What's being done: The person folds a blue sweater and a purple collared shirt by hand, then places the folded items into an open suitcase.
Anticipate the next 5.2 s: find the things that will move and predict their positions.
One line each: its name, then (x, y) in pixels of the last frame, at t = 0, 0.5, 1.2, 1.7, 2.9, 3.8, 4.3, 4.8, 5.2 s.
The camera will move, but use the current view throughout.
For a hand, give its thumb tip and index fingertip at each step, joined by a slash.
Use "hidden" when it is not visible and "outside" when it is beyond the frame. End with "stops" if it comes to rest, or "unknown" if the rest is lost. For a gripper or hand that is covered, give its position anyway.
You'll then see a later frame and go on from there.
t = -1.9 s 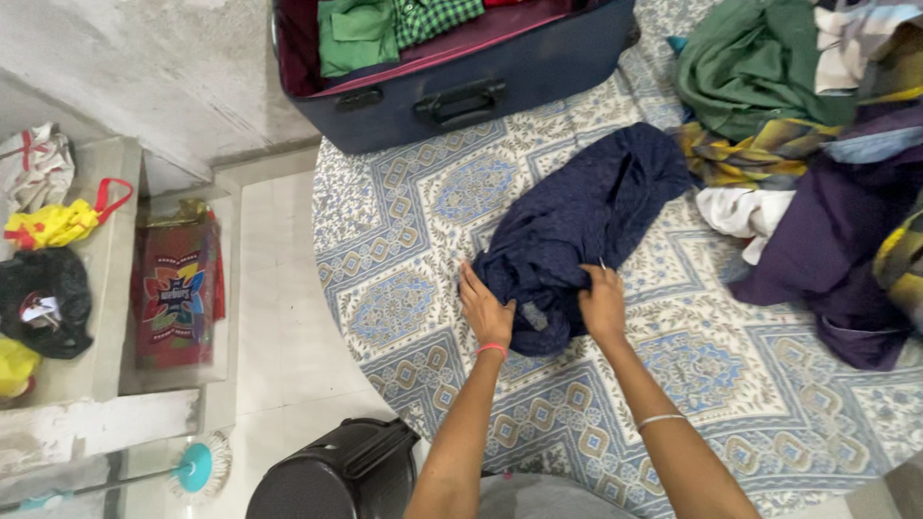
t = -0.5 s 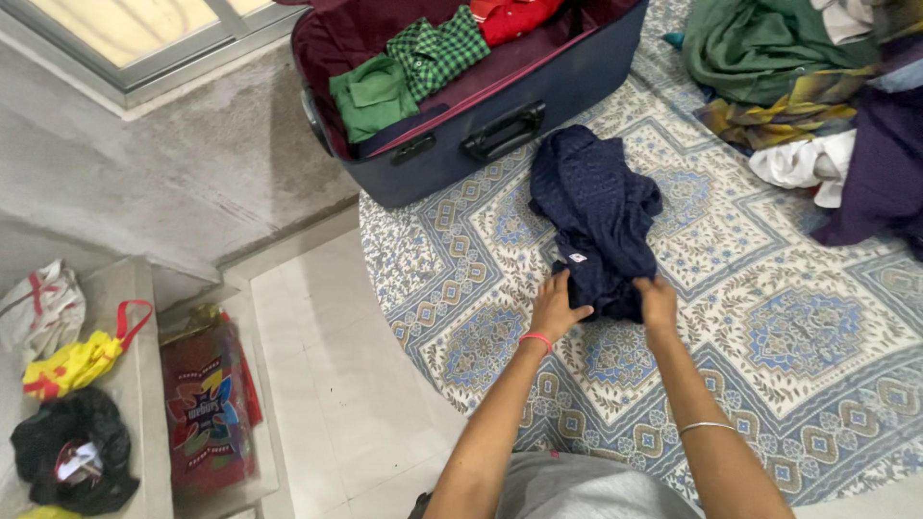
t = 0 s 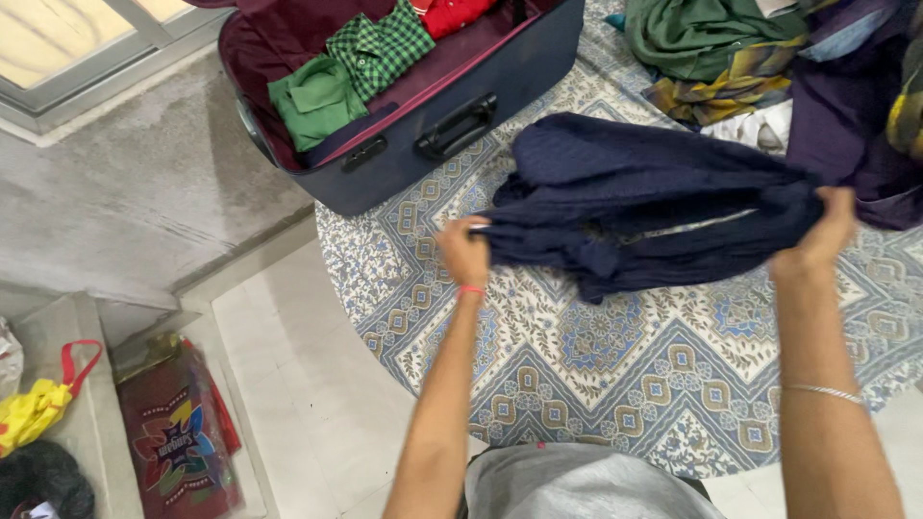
navy blue ribbed sweater: (642, 187) (605, 209) (608, 210) (605, 224) (613, 235) (622, 213) (595, 225) (596, 237) (613, 254)
left hand: (477, 232)/(484, 223) (510, 250)/(505, 222) (575, 294)/(591, 265) (554, 245)/(570, 222) (547, 309)/(540, 294) (505, 229)/(502, 201) (548, 280)/(544, 273) (544, 286)/(542, 278) (561, 294)/(561, 285)
right hand: (828, 186)/(820, 189) (706, 257)/(766, 245) (659, 247)/(655, 214) (656, 291)/(661, 263) (761, 255)/(757, 236) (776, 207)/(776, 200) (623, 215)/(624, 207) (607, 221)/(615, 220) (635, 261)/(645, 261)

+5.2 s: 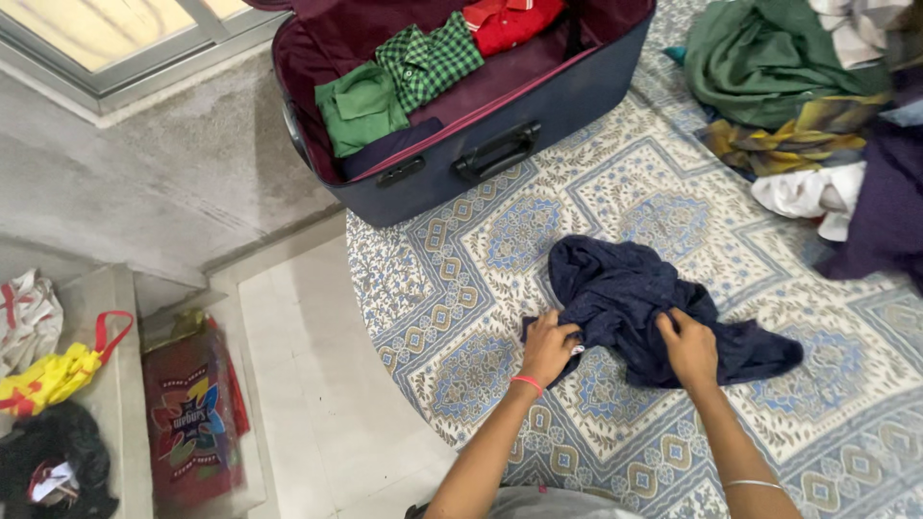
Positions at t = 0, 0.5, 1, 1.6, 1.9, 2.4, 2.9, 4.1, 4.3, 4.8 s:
navy blue ribbed sweater: (637, 306) (676, 343) (738, 158) (651, 272) (646, 281) (648, 273) (629, 258) (604, 261) (607, 270) (603, 279)
left hand: (578, 341)/(579, 331) (629, 345)/(627, 344) (559, 183)/(565, 171) (552, 364)/(542, 348) (530, 296)/(530, 291) (541, 288)/(523, 261) (536, 288)/(519, 264) (451, 318)/(450, 322) (459, 320)/(439, 316) (502, 378)/(497, 350)
right hand: (660, 316)/(670, 317) (739, 317)/(725, 325) (899, 211)/(908, 195) (821, 361)/(809, 352) (712, 317)/(722, 294) (546, 259)/(542, 224) (565, 186)/(564, 161) (463, 231)/(454, 199) (498, 253)/(493, 223) (640, 375)/(650, 346)

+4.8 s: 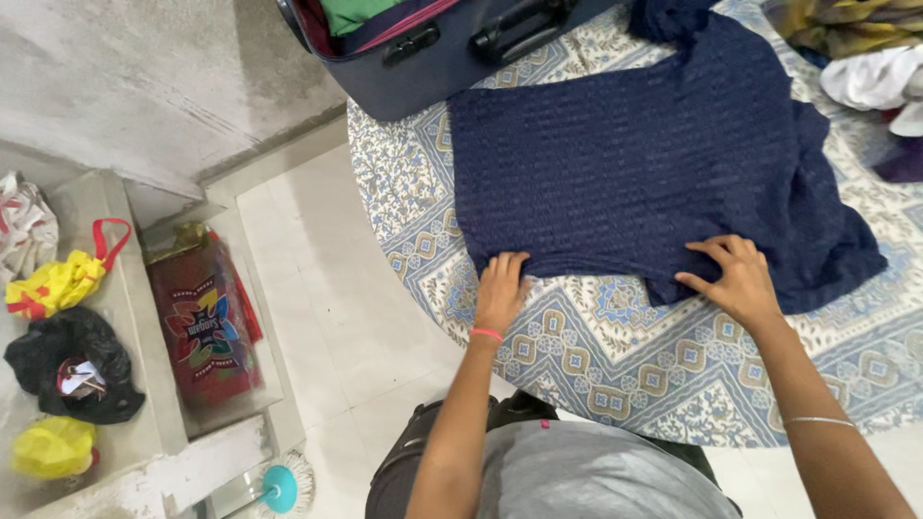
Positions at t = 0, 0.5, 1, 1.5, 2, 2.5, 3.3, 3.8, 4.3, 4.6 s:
navy blue ribbed sweater: (649, 176) (663, 185) (649, 176) (682, 160) (677, 156) (693, 179) (720, 168) (716, 159) (689, 160) (702, 160)
left hand: (530, 282)/(526, 254) (480, 306)/(497, 297) (616, 245)/(632, 221) (682, 229)/(671, 199) (702, 191)/(702, 170) (817, 62)/(821, 41) (847, 38)/(852, 32) (891, 56)/outside (816, 236)/(819, 195) (839, 319)/(835, 264)
right hand: (680, 279)/(693, 249) (714, 285)/(699, 255) (862, 233)/(857, 223) (894, 253)/(914, 238) (802, 134)/(848, 126) (877, 140)/(892, 125) outside outside (889, 239)/(889, 237) (863, 249)/(850, 246)

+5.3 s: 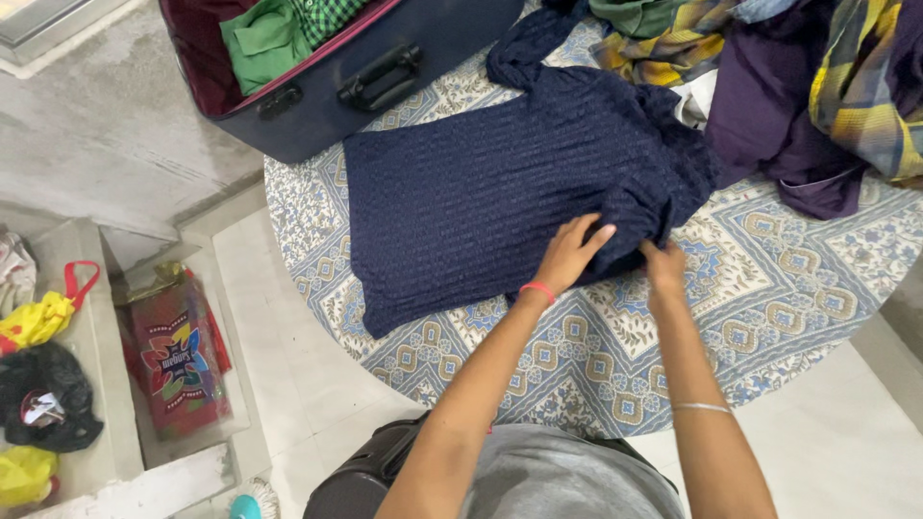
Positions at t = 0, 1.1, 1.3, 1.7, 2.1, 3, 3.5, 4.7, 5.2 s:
navy blue ribbed sweater: (534, 187) (534, 197) (534, 197) (538, 215) (534, 200) (523, 193) (520, 195) (508, 181) (505, 171)
left hand: (608, 230)/(597, 215) (472, 228)/(474, 224) (450, 168)/(449, 160) (456, 122)/(447, 116) (447, 115)/(442, 109) (394, 152)/(378, 131) (386, 164)/(366, 145) (373, 301)/(360, 316) (357, 278)/(356, 270)
right hand: (641, 240)/(644, 235) (583, 165)/(580, 158) (601, 116)/(608, 98) (583, 102)/(594, 101) (586, 91)/(601, 55) (457, 150)/(463, 122) (460, 154)/(468, 123) (504, 300)/(493, 287) (518, 231)/(517, 229)

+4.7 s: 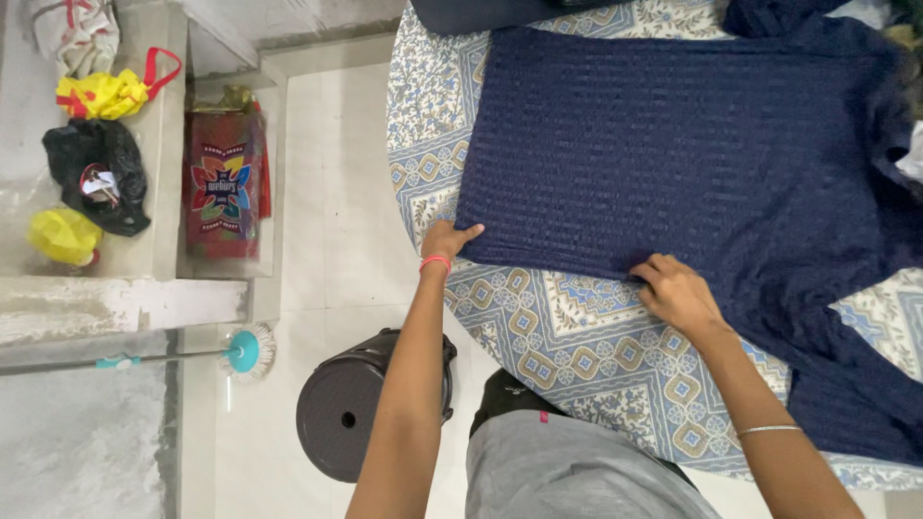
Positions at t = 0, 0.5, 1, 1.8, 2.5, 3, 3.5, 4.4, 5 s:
navy blue ribbed sweater: (699, 159) (713, 149) (706, 144) (725, 152) (706, 149) (699, 155) (698, 150) (731, 161) (731, 158)
left hand: (483, 229)/(458, 237) (481, 200)/(479, 190) (487, 190)/(487, 191) (686, 259)/(706, 231) (691, 254)/(707, 216) (689, 252)/(709, 224) (690, 255)/(715, 222) (817, 68)/(813, 64) (596, 146)/(588, 148)
right hand: (644, 289)/(636, 270) (703, 225)/(698, 220) (694, 187)/(692, 187) (802, 286)/(846, 279) outside (833, 249)/(856, 251) (878, 222)/(908, 217) (825, 196)/(838, 178) (836, 202)/(846, 193)

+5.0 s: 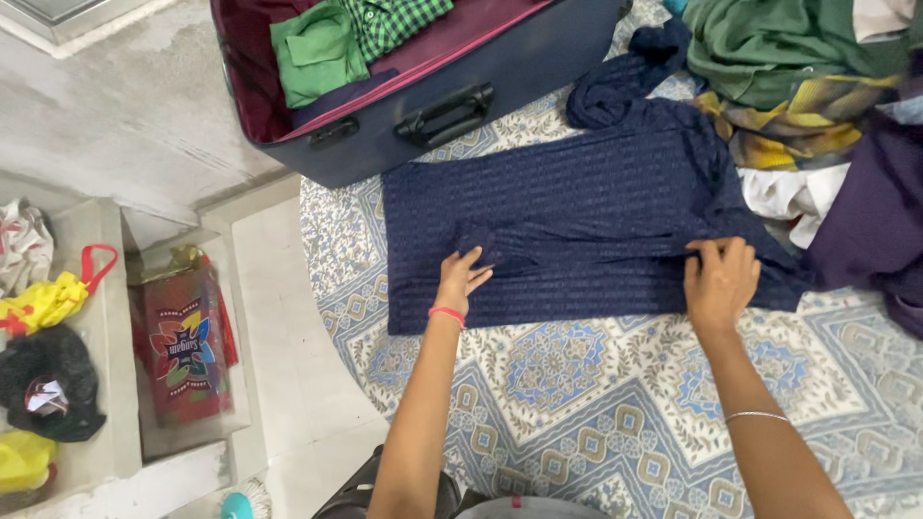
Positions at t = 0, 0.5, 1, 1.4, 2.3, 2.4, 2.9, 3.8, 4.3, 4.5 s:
navy blue ribbed sweater: (598, 231) (586, 222) (585, 229) (596, 218) (571, 230) (571, 230) (570, 232) (580, 229) (591, 232) (591, 232)
left hand: (478, 249)/(477, 247) (471, 263)/(472, 237) (423, 239)/(443, 235) (427, 285)/(396, 272) (658, 228)/(658, 221) (658, 200)/(663, 194) (640, 198)/(641, 175) (760, 170)/(746, 174) (583, 224)/(587, 211) (488, 265)/(467, 240)
right hand: (692, 256)/(696, 247) (633, 267)/(625, 256) (599, 264)/(593, 252) (619, 294)/(607, 279) (748, 247)/(740, 239) (762, 257)/(746, 247) (765, 265)/(755, 251) (823, 227)/(827, 229) (640, 242)/(643, 224) (575, 254)/(601, 217)

